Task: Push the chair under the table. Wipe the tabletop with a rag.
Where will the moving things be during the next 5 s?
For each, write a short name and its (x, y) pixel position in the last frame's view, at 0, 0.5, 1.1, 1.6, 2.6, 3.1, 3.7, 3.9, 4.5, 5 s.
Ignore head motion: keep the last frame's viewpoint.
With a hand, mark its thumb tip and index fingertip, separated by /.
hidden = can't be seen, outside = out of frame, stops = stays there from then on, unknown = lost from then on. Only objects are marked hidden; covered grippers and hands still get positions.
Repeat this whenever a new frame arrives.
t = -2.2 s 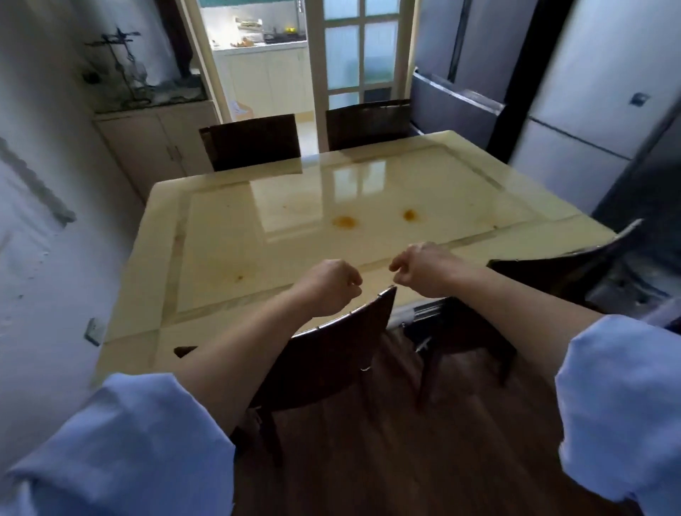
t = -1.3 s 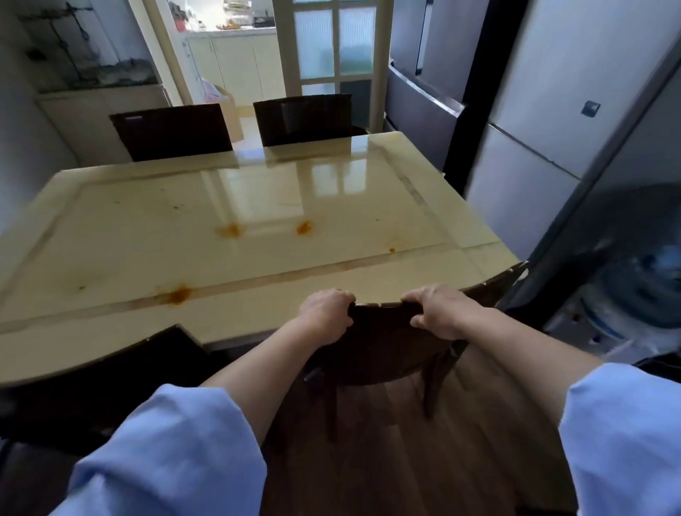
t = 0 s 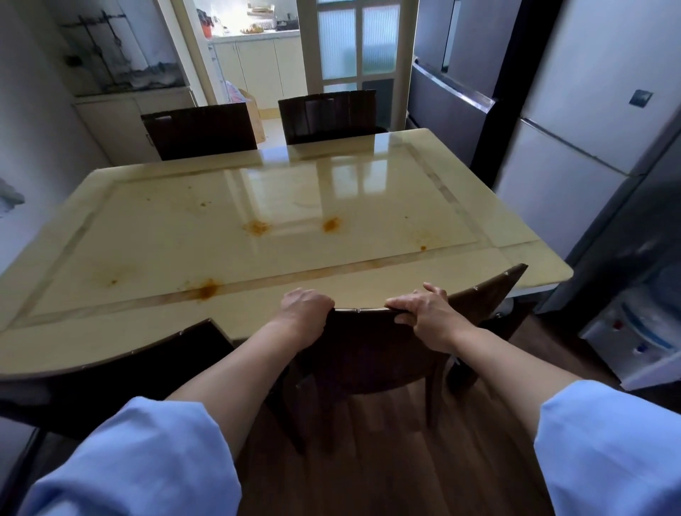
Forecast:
dark wooden chair: (388, 347) (388, 354) (390, 360) (406, 326) stops
gray-green rag: hidden hidden hidden hidden hidden hidden hidden hidden outside (461, 202)
left hand: (318, 310)/(324, 312) (341, 309)/(341, 307) (346, 305)/(347, 297) (413, 296)/(425, 283) unknown
right hand: (398, 315)/(381, 301) (405, 311)/(404, 298) (404, 304)/(405, 285) (457, 300)/(455, 268) unknown

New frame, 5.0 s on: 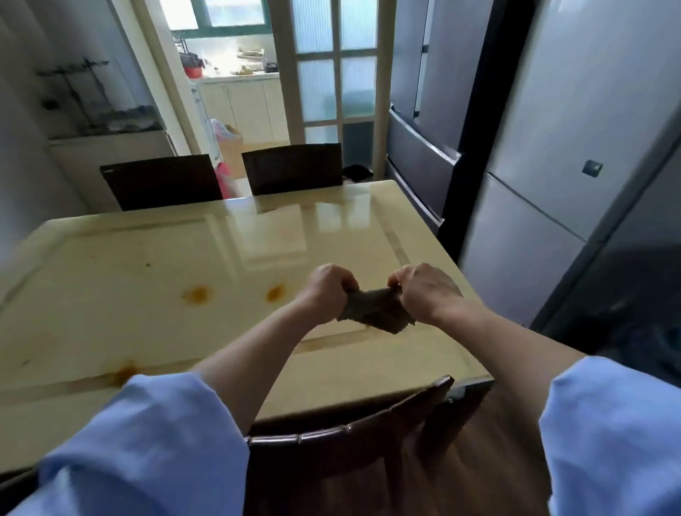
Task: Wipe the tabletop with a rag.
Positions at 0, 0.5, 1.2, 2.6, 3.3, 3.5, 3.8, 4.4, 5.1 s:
gray-green rag: (376, 307) (250, 277) outside (44, 306) (96, 272) (57, 270) (110, 252) (90, 252) (104, 237)
left hand: (341, 290)/(355, 290) (223, 275)/(237, 272) outside (78, 306)/(77, 290) (120, 274)/(123, 260) (71, 266)/(65, 256) (130, 248)/(125, 239) (108, 246)/(99, 239) (120, 231)/(112, 224)
right hand: (400, 284)/(389, 288) (271, 258)/(265, 264) outside (93, 297)/(103, 295) (136, 262)/(146, 253) (153, 251)/(167, 245) (163, 245)/(174, 248) (158, 244)/(173, 248) (162, 242)/(168, 246)

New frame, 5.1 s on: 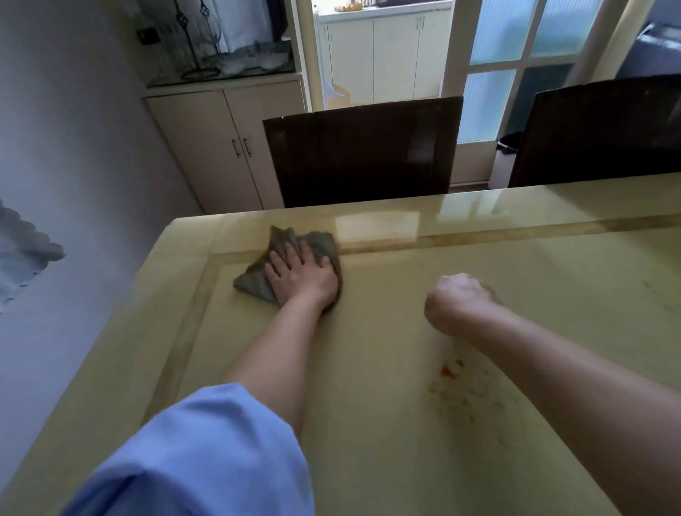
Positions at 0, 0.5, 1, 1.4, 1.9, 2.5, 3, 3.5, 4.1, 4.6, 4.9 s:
gray-green rag: (292, 267) (256, 263) (392, 241) (303, 244) (415, 255) (543, 385) (352, 432) outside outside outside outside
left hand: (321, 256)/(299, 238) (279, 248)/(258, 236) (417, 234)/(408, 215) (333, 232)/(315, 218) (443, 259)/(442, 237) (615, 416)/(579, 357) (399, 419)/(356, 383) outside outside outside outside
right hand: (448, 300)/(445, 304) (460, 290)/(460, 308) (462, 300)/(457, 300) (469, 311)/(461, 314) (466, 310)/(459, 290) (628, 372)/(580, 329) (668, 426)/(596, 373) outside/(679, 421) outside outside outside

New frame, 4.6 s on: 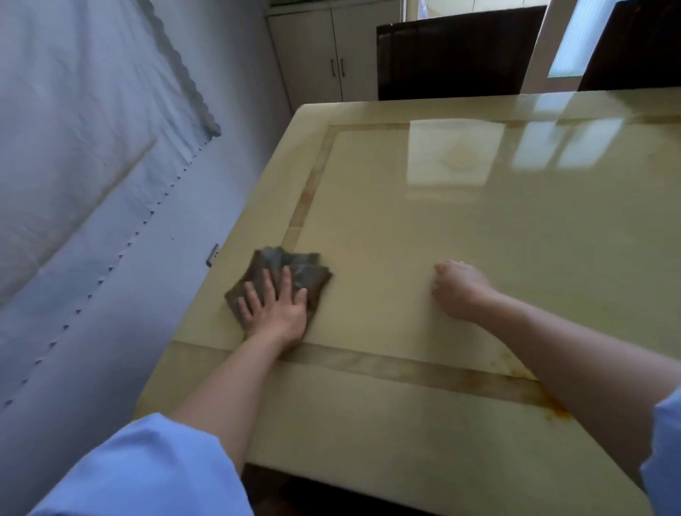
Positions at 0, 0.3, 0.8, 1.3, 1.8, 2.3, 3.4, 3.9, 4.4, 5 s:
gray-green rag: (277, 290) (349, 319) (289, 343) (620, 371) (433, 380) (505, 395) outside outside outside outside
left hand: (303, 287)/(284, 266) (385, 330)/(367, 293) (321, 343)/(296, 312) outside/(655, 357) (485, 375)/(437, 346) (537, 428)/(519, 369) outside outside outside outside
right hand: (441, 281)/(439, 276) (429, 293)/(422, 283) (433, 299)/(428, 284) outside/(663, 302) outside/(666, 338) (586, 368)/(565, 341) outside outside outside outside

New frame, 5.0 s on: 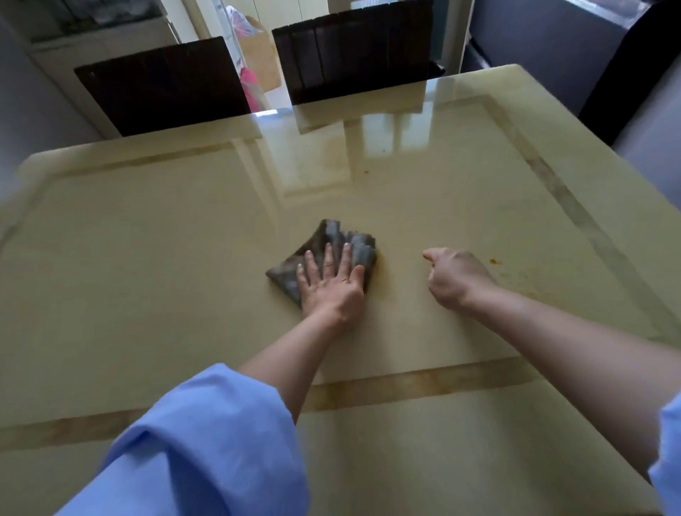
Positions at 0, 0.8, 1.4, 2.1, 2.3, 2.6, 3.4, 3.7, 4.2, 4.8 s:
gray-green rag: (325, 265) (453, 240) (508, 245) (490, 317) (584, 347) (305, 393) outside outside (438, 379) (331, 258)
left hand: (359, 265)/(345, 242) (493, 247)/(477, 221) (549, 252)/(528, 225) (542, 327)/(509, 291) (627, 381)/(608, 335) (342, 395)/(315, 360) outside outside (455, 405)/(455, 360) (347, 268)/(343, 241)
right hand: (440, 268)/(427, 259) (583, 233)/(572, 222) (640, 234)/(620, 238) (660, 287)/(629, 263) (650, 296)/(618, 270) (544, 341)/(514, 316) outside outside (607, 326)/(582, 306) (388, 244)/(396, 218)

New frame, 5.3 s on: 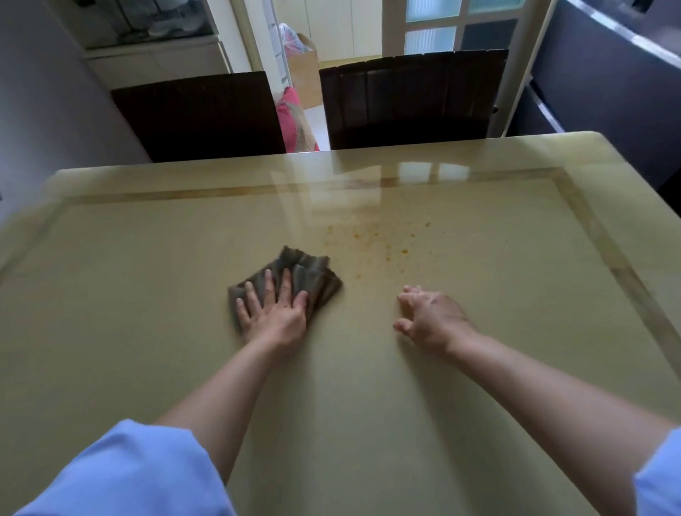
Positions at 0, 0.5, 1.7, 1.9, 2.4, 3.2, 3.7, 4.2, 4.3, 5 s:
gray-green rag: (283, 290) (479, 280) (318, 235) (436, 226) (483, 230) (422, 223) (299, 211) (527, 183) (536, 184) (360, 180)
left hand: (303, 290)/(285, 268) (505, 297)/(496, 266) (344, 230)/(320, 219) (469, 229)/(449, 208) (513, 233)/(483, 213) (441, 226)/(421, 207) (328, 203)/(309, 193) (562, 191)/(552, 172) (569, 194)/(558, 176) (386, 175)/(367, 166)
right hand: (394, 315)/(397, 289) (552, 277)/(544, 265) (540, 249)/(518, 236) (609, 252)/(585, 232) outside/(671, 234) (523, 235)/(525, 215) (418, 235)/(419, 208) (585, 210)/(573, 200) (585, 212)/(574, 200) (483, 211)/(482, 189)

